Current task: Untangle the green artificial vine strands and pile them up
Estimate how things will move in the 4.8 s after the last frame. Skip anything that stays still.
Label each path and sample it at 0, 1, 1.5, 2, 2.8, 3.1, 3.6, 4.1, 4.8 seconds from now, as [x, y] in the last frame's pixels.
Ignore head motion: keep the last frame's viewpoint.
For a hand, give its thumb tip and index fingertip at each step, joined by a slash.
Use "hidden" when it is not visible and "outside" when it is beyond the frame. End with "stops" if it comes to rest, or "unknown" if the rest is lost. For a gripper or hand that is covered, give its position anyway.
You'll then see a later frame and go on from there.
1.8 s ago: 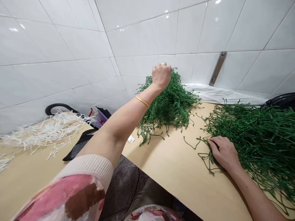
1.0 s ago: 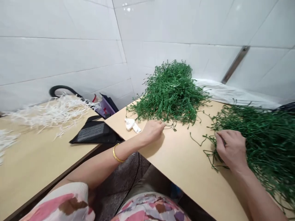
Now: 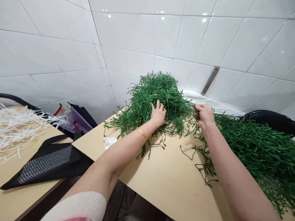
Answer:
small tangled bunch of green vine strands: hidden hidden hidden hidden [182, 135] [181, 145] [193, 162] [231, 152] [214, 150]
left hand: [169, 123]/[166, 109] [173, 121]/[181, 105] [175, 102]/[177, 99] [171, 59]/[171, 69] [178, 153]/[183, 145] [174, 128]/[176, 127] [166, 110]/[163, 107] [191, 140]/[195, 132] [185, 134]/[189, 131]
right hand: [192, 104]/[196, 108] [192, 141]/[194, 148] [179, 149]/[176, 151] [193, 153]/[192, 144] [182, 137]/[181, 141] [179, 141]/[181, 147] [196, 170]/[197, 177] [249, 186]/[248, 188] [229, 135]/[228, 137]

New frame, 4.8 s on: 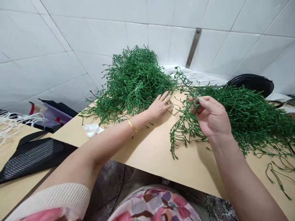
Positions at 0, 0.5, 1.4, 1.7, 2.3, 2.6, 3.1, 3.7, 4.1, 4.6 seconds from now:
small tangled bunch of green vine strands: [187, 117] [181, 118] [178, 124] [178, 125] [179, 123] [179, 123] [179, 127] [177, 128] [174, 129] [172, 131]
left hand: [167, 109]/[171, 106] [181, 116]/[179, 122] [177, 113]/[178, 112] [178, 118]/[177, 114] [180, 116]/[175, 115] [180, 118]/[175, 117] [183, 122]/[180, 120] [179, 120]/[178, 117] [182, 119]/[180, 121] [184, 120]/[181, 124]
right hand: [199, 99]/[199, 102] [188, 93]/[186, 93] [183, 125]/[179, 124] [187, 121]/[183, 116] [188, 116]/[186, 119] [190, 114]/[186, 117] [188, 114]/[186, 118] [185, 118]/[184, 118] [183, 120]/[180, 116] [183, 119]/[181, 124]

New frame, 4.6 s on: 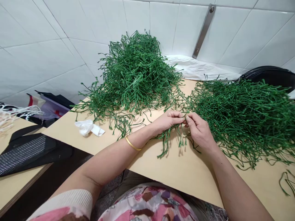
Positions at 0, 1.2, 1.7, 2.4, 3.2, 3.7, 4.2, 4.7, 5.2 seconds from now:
small tangled bunch of green vine strands: [174, 132] [176, 136] [175, 135] [177, 138] [173, 135] [178, 134] [177, 135] [174, 135] [173, 134]
left hand: [189, 120]/[184, 125] [182, 124]/[183, 123] [184, 119]/[181, 120] [184, 126]/[181, 123] [184, 119]/[180, 117] [183, 121]/[179, 117] [185, 124]/[181, 119] [184, 125]/[181, 123] [185, 128]/[181, 125]
right hand: [187, 118]/[185, 124] [191, 116]/[189, 122] [185, 120]/[183, 121] [183, 121]/[185, 126] [239, 112]/[239, 120] [227, 110]/[226, 105] [187, 124]/[184, 125] [185, 123]/[183, 127] [189, 124]/[191, 132]

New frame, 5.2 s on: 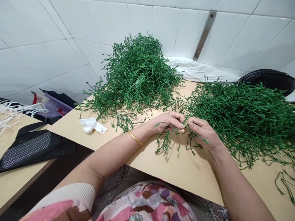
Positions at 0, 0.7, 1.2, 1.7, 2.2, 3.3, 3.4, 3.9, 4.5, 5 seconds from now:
small tangled bunch of green vine strands: [173, 133] [171, 128] [172, 132] [175, 138] [174, 140] [175, 135] [174, 130] [169, 130] [176, 129] [204, 121]
left hand: [185, 127]/[181, 125] [184, 112]/[183, 116] [185, 123]/[185, 122] [191, 128]/[189, 131] [193, 126]/[190, 130] [189, 124]/[184, 122] [188, 119]/[182, 117] [186, 115]/[184, 116] [185, 113]/[183, 113] [207, 92]/[210, 103]
right hand: [189, 123]/[190, 131] [194, 115]/[194, 122] [185, 120]/[181, 121] [194, 120]/[194, 126] [197, 120]/[198, 128] [197, 114]/[198, 123] [200, 112]/[197, 119] [199, 117]/[195, 115] [195, 124]/[195, 117] [211, 119]/[213, 101]

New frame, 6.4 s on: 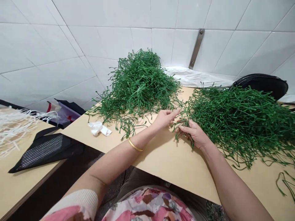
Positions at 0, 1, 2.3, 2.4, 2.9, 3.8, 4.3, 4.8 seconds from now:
small tangled bunch of green vine strands: [183, 124] [174, 124] [178, 116] [180, 117] [181, 125] [181, 122] [181, 123] [179, 125]
left hand: [181, 110]/[176, 120] [177, 112]/[171, 114] [168, 110]/[168, 114] [172, 117]/[173, 122] [179, 124]/[178, 122] [182, 119]/[182, 121] [180, 120]/[181, 119] [180, 120]/[180, 122]
right hand: [179, 126]/[177, 122] [182, 120]/[182, 123] [185, 120]/[188, 125] [185, 121]/[188, 125] [183, 126]/[184, 129] [184, 121]/[181, 119] [184, 122]/[181, 121] [180, 124]/[180, 127]

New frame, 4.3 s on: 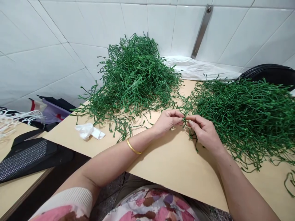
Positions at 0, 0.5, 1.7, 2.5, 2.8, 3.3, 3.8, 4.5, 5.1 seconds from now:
small tangled bunch of green vine strands: [185, 123] [183, 125] [183, 127] [185, 126] [186, 125] [184, 125] [185, 125] [187, 127] [178, 120]
left hand: [185, 120]/[185, 118] [185, 119]/[185, 122] [184, 124]/[184, 123] [187, 120]/[184, 121] [184, 122]/[184, 124] [185, 124]/[184, 125] [184, 119]/[181, 119] [188, 125]/[189, 127] [181, 113]/[177, 119]
right hand: [189, 122]/[185, 120] [184, 124]/[184, 127] [188, 121]/[181, 119] [188, 122]/[182, 119] [190, 118]/[181, 123] [186, 122]/[185, 128] [190, 117]/[189, 123] [187, 119]/[189, 128] [181, 128]/[181, 130]

